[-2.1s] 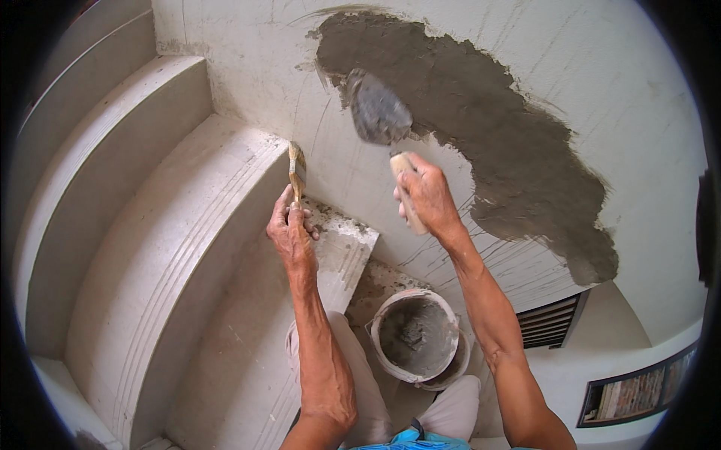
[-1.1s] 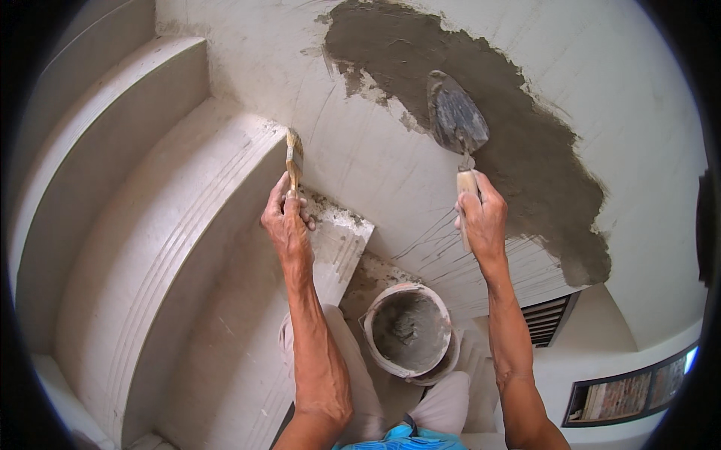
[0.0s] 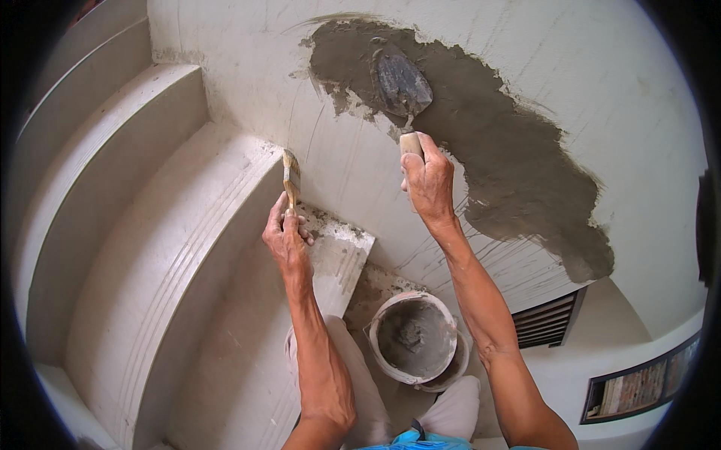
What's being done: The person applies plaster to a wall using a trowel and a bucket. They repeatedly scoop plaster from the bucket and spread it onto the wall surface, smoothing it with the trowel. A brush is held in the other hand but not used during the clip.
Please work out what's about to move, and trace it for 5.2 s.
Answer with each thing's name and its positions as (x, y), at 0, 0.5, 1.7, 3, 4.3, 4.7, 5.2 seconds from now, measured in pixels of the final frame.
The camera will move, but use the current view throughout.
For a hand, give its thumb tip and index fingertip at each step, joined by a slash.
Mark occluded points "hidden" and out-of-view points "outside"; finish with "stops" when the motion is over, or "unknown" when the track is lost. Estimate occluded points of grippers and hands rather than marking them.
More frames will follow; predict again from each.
metal trowel with wooden handle: (406, 98) (428, 214) (435, 320) (397, 287) (455, 129) (431, 114) (438, 105)
paintbrush with wooden handle: (290, 183) (309, 186) (263, 217) (174, 191) (196, 160) stops
left hand: (292, 211)/(285, 194) (306, 212)/(305, 196) (252, 253)/(251, 251) (173, 218)/(175, 217) (187, 184)/(194, 184) stops
right hand: (410, 155)/(409, 146) (435, 281)/(433, 263) (454, 352)/(447, 339) (418, 317)/(412, 304) (424, 185)/(441, 180) (405, 176)/(424, 170) (410, 171)/(431, 163)

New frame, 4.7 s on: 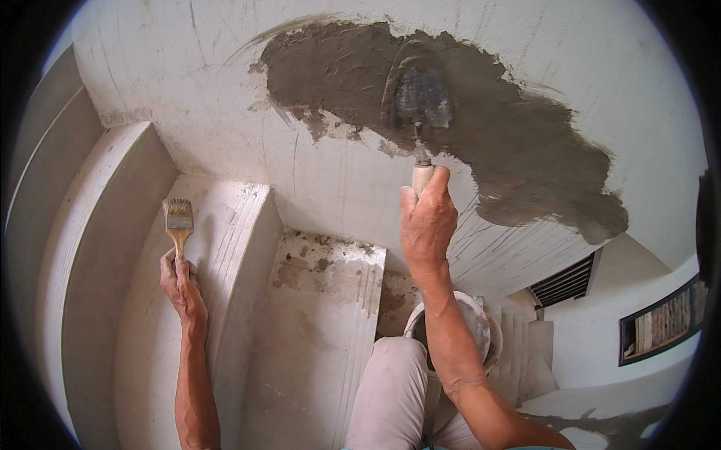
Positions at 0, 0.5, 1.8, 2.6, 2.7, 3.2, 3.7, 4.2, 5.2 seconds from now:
metal trowel with wooden handle: (419, 112) (427, 102) (355, 141) (439, 102) (397, 126) (399, 141) (397, 137) (425, 125) (465, 107)
right hand: (406, 190)/(426, 178) (412, 185)/(433, 171) (380, 210)/(395, 199) (428, 188)/(443, 181) (410, 199)/(424, 191) (403, 210)/(417, 201) (402, 206)/(416, 197) (422, 197)/(435, 189) (451, 189)/(470, 181)

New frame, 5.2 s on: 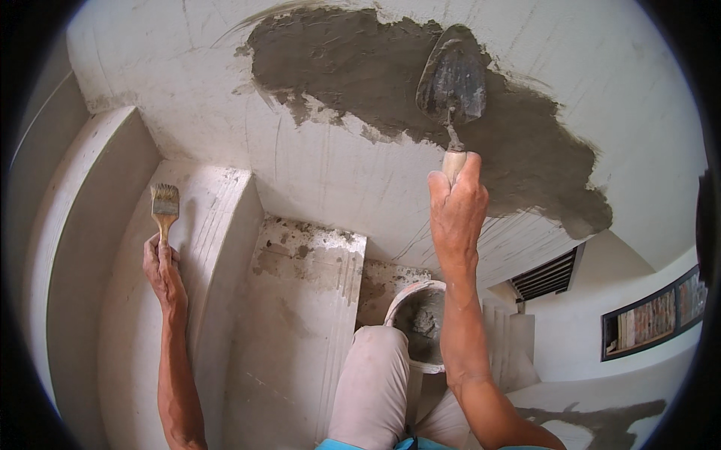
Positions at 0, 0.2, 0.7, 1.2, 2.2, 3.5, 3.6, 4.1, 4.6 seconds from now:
metal trowel with wooden handle: (452, 97) (376, 129) (382, 112) (375, 106) (330, 100) (381, 94) (385, 87) (372, 84) (366, 79)
right hand: (434, 177)/(453, 170) (398, 200)/(412, 190) (406, 188)/(420, 179) (402, 183)/(414, 174) (368, 170)/(379, 161) (383, 174)/(399, 163) (384, 169)/(399, 159) (378, 165)/(392, 156) (374, 160)/(388, 153)

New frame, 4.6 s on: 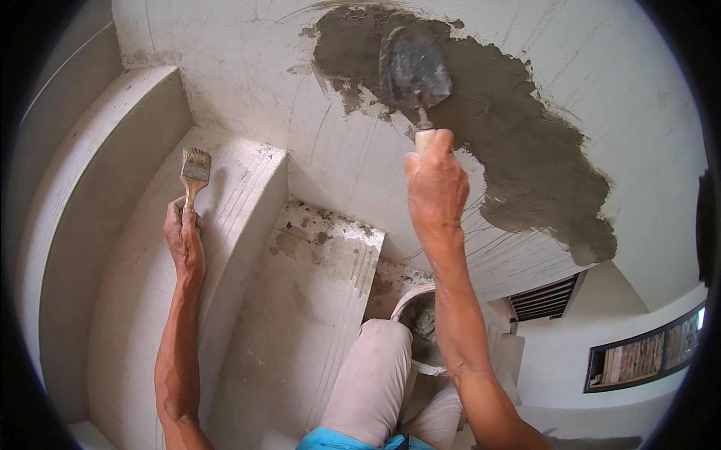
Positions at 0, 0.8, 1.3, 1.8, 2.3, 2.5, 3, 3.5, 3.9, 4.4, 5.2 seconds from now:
metal trowel with wooden handle: (417, 83) (392, 118) (410, 147) (405, 165) (465, 145) (445, 166) (442, 168) (436, 161) (497, 131) (492, 126) (453, 140)
right hand: (412, 160)/(427, 155) (402, 190)/(415, 183) (413, 214)/(427, 205) (423, 225)/(436, 218) (464, 212)/(475, 205) (454, 228)/(466, 220) (457, 230)/(469, 225) (458, 223)/(469, 214) (485, 204)/(497, 198) (485, 200)/(496, 193) (473, 206)/(484, 199)

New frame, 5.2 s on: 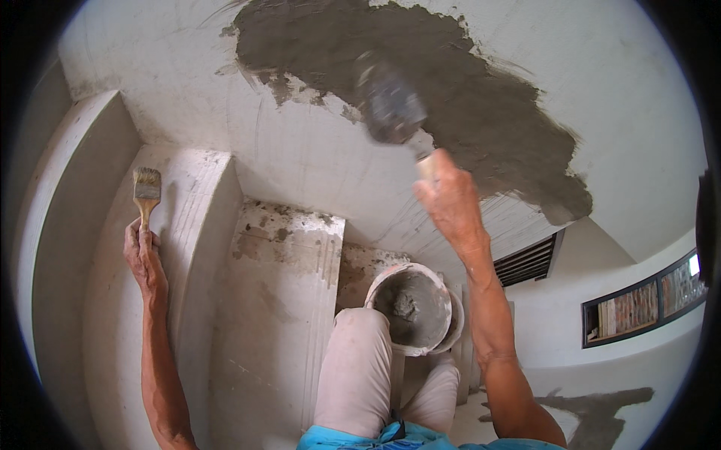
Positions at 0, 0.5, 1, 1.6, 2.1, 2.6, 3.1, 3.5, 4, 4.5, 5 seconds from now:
metal trowel with wooden handle: (395, 115) (444, 89) (427, 87) (360, 70) (361, 73) (356, 87) (342, 101) (321, 129) (301, 142) (333, 61) (320, 50)
right hand: (426, 179)/(437, 171) (447, 162)/(459, 156) (428, 162)/(442, 154) (374, 146)/(389, 139) (369, 151)/(387, 141) (370, 163)/(386, 157) (361, 174)/(376, 166) (350, 186)/(364, 177) (335, 191)/(347, 184) (345, 135)/(361, 129) (337, 124)/(353, 119)

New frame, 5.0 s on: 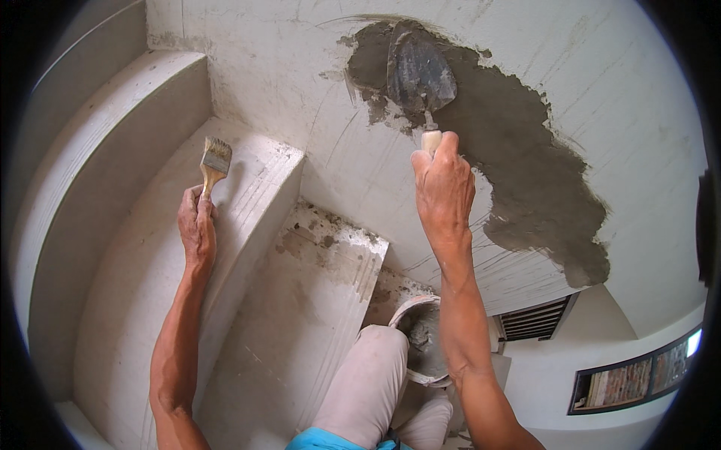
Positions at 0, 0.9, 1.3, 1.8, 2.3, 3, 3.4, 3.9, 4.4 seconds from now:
metal trowel with wooden handle: (422, 85) (390, 74) (361, 89) (342, 111) (343, 91) (362, 116) (457, 95) (426, 110) (430, 97)
right hand: (422, 156)/(435, 155) (402, 140)/(417, 141) (384, 142)/(399, 140) (366, 158)/(381, 156) (371, 136)/(386, 135) (381, 181)/(395, 180) (451, 164)/(463, 165) (428, 178)/(437, 180) (434, 167)/(443, 168)

